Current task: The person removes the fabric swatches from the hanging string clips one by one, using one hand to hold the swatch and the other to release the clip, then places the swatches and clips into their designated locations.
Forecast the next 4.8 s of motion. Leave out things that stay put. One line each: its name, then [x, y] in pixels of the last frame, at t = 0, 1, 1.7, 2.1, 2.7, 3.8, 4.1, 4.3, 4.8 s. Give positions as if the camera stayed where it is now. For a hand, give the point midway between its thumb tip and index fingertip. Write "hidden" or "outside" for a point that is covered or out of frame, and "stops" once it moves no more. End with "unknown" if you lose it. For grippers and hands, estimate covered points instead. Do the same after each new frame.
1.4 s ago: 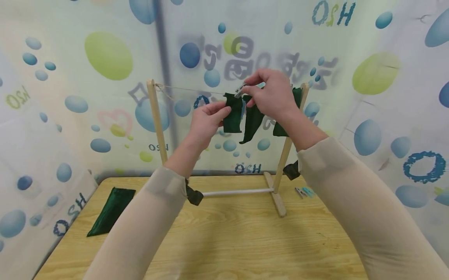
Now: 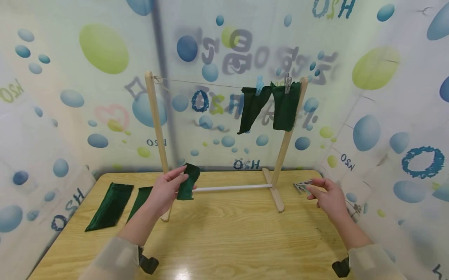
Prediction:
small narrow green fabric swatch: [188, 182] [187, 199] [180, 217] [185, 214] stops
gray clothespin: [302, 185] [289, 194] [288, 193] [289, 194] [289, 193] stops
left hand: [182, 170] [183, 191] [177, 209] [179, 207] [180, 210] [183, 215] stops
right hand: [305, 182] [291, 198] stops

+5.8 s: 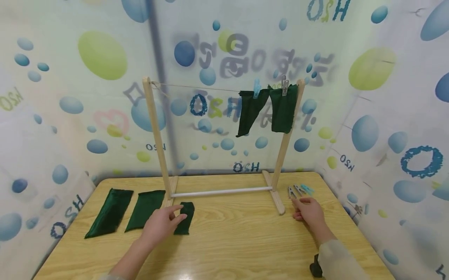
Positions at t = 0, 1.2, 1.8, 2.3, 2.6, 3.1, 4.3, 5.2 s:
wide dark green fabric swatch: [250, 111] [250, 111] [250, 112] [249, 113] [249, 115] [252, 121] [216, 200] [214, 221]
light blue clothespin: [257, 88] [257, 88] [257, 88] [257, 88] [257, 89] [268, 85] [309, 187] [321, 205]
left hand: [182, 212] [228, 148] [242, 105] [244, 104] [241, 104] [239, 107] [208, 183] [206, 208]
right hand: [293, 200] [275, 125] [254, 81] [251, 81] [252, 85] [266, 82] [312, 186] [322, 200]

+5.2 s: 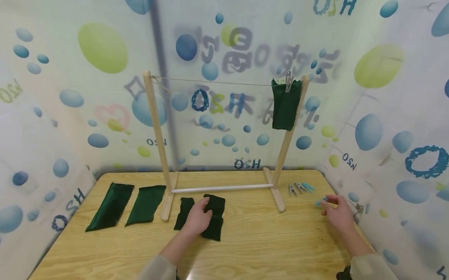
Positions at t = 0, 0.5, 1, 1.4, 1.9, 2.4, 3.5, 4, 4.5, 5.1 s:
wide dark green fabric swatch: [214, 217] [209, 218] [210, 220] [212, 221] [214, 220] [212, 222] [213, 223] [208, 225] stops
left hand: [207, 204] [201, 207] [209, 218] [209, 217] [210, 218] [209, 218] [209, 218] [212, 209] [233, 172] [265, 118]
right hand: [323, 199] [330, 205] [328, 204] [328, 203] [328, 202] [326, 203] [326, 203] [328, 193] [316, 145] [294, 84]

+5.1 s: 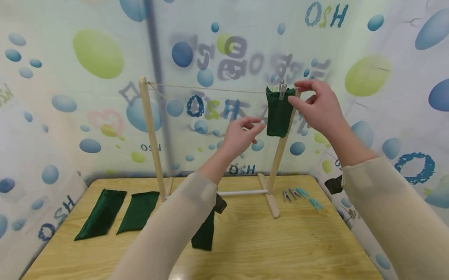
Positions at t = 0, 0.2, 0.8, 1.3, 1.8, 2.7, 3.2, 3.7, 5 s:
long green fabric swatch: [279, 113] [279, 113] [279, 113] [277, 113] [275, 117] [250, 169] [241, 195] [237, 213] [233, 225]
gray clothespin: [282, 89] [282, 89] [283, 90] [285, 89] [286, 89] [297, 131] [295, 166] [295, 195] [299, 207]
left hand: [260, 124] [267, 113] [271, 102] [268, 102] [266, 105] [244, 148] [234, 174] [231, 194] [226, 208]
right hand: [288, 91] [282, 80] [277, 83] [280, 85] [288, 83] [301, 130] [298, 165] [295, 196] [299, 211]

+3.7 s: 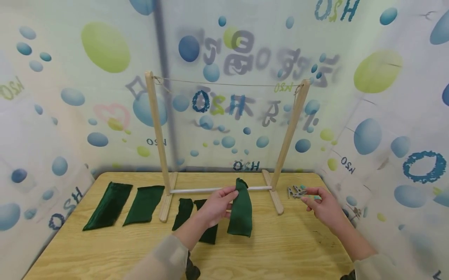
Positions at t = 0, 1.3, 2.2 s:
long green fabric swatch: [241, 209] [237, 221] hidden
gray clothespin: [300, 193] [303, 205] hidden
left hand: [235, 190] [230, 204] unknown
right hand: [300, 194] [303, 209] unknown

